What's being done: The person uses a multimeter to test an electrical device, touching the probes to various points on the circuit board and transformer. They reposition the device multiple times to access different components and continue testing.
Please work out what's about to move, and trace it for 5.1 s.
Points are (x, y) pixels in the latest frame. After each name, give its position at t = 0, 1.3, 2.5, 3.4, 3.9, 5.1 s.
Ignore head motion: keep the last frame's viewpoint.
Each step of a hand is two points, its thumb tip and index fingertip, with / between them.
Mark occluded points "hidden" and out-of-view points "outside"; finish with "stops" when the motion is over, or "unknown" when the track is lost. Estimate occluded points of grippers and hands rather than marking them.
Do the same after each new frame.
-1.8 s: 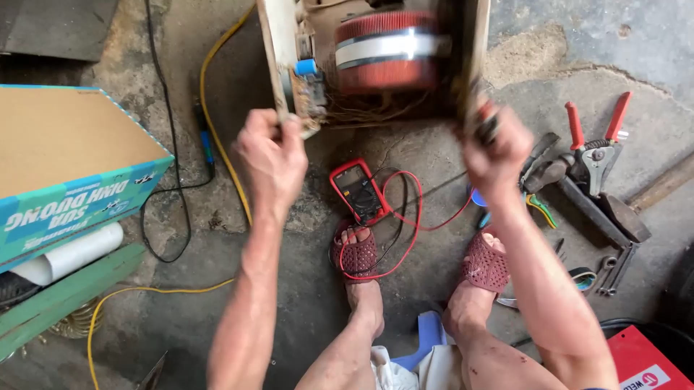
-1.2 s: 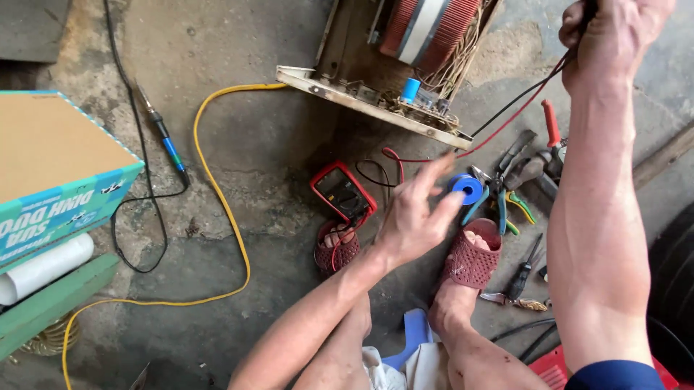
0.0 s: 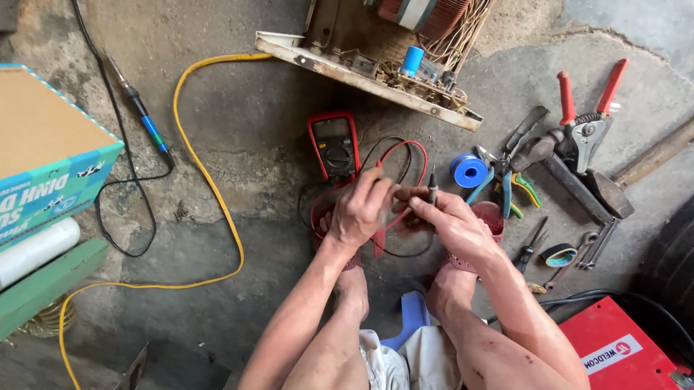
red multimeter probe: (393, 221) (330, 95) stops
black multimeter probe: (432, 190) (448, 142) (451, 146) (449, 149) stops
left hand: (393, 189)/(393, 181) (359, 103)/(364, 101) (353, 98)/(361, 99) (354, 99)/(362, 97) (355, 99)/(364, 99) (358, 98)/(364, 104)
right hand: (410, 199)/(393, 196) (435, 141)/(444, 134) (432, 136)/(438, 128) (431, 136)/(434, 131) stops

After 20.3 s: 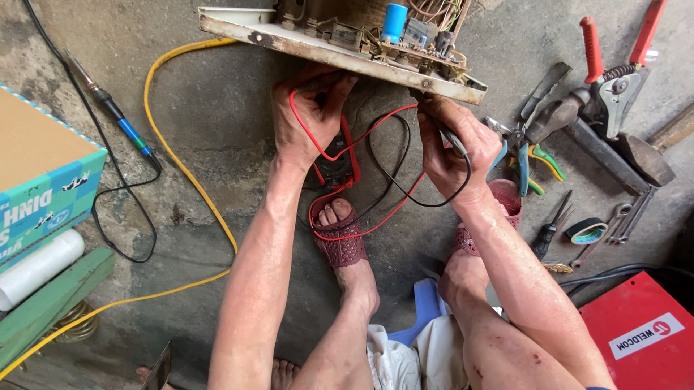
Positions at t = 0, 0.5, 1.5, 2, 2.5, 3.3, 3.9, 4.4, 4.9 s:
open voltage stabilizer with copper coil: (352, 30) (352, 30) (352, 30) (352, 30) (352, 30) (352, 30) (352, 30) outside outside
red multimeter probe: (314, 73) (317, 73) (316, 72) (316, 72) (320, 74) (408, 202) (430, 214) (425, 200) (425, 200)
black multimeter probe: (445, 131) (446, 131) (445, 131) (446, 130) (445, 132) (424, 192) (402, 175) (437, 168) (437, 168)
left hand: (352, 76)/(350, 77) (352, 76)/(350, 79) (352, 75)/(350, 76) (350, 75)/(351, 78) (351, 73)/(353, 77) (381, 245)/(404, 224) (371, 146)/(369, 149) (363, 87)/(332, 98) (362, 45)/(306, 54)
right hand: (425, 112)/(426, 106) (426, 111)/(428, 106) (425, 112)/(426, 106) (425, 112)/(429, 106) (423, 113)/(425, 111) (407, 202)/(403, 189) (448, 231)/(431, 204) unknown

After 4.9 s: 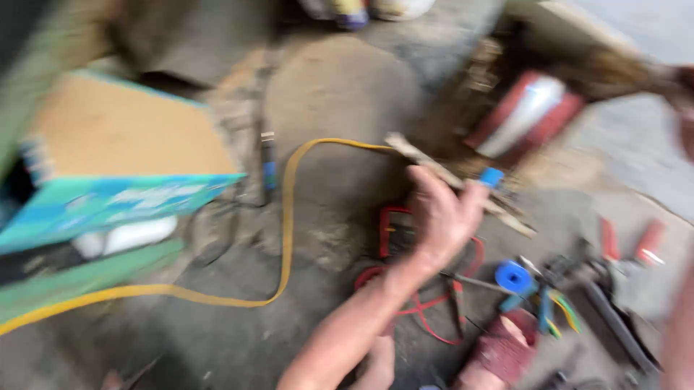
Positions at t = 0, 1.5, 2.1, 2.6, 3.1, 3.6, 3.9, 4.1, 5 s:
open voltage stabilizer with copper coil: (510, 114) (485, 143) (462, 139) stops
left hand: (475, 184)/(437, 176) (485, 277)/(509, 258) (466, 269)/(489, 252) (473, 277)/(496, 263) (461, 278)/(462, 277) (460, 220)/(465, 214) (470, 220)/(474, 210) (476, 219)/(479, 209) (474, 221)/(478, 221)
right hand: (657, 69)/(663, 55) (525, 259)/(549, 242) (512, 255)/(522, 235) (516, 254)/(522, 233) (538, 256)/(535, 240) (514, 267)/(523, 247) (493, 265)/(512, 246) (488, 266)/(506, 246) (500, 269)/(526, 242)

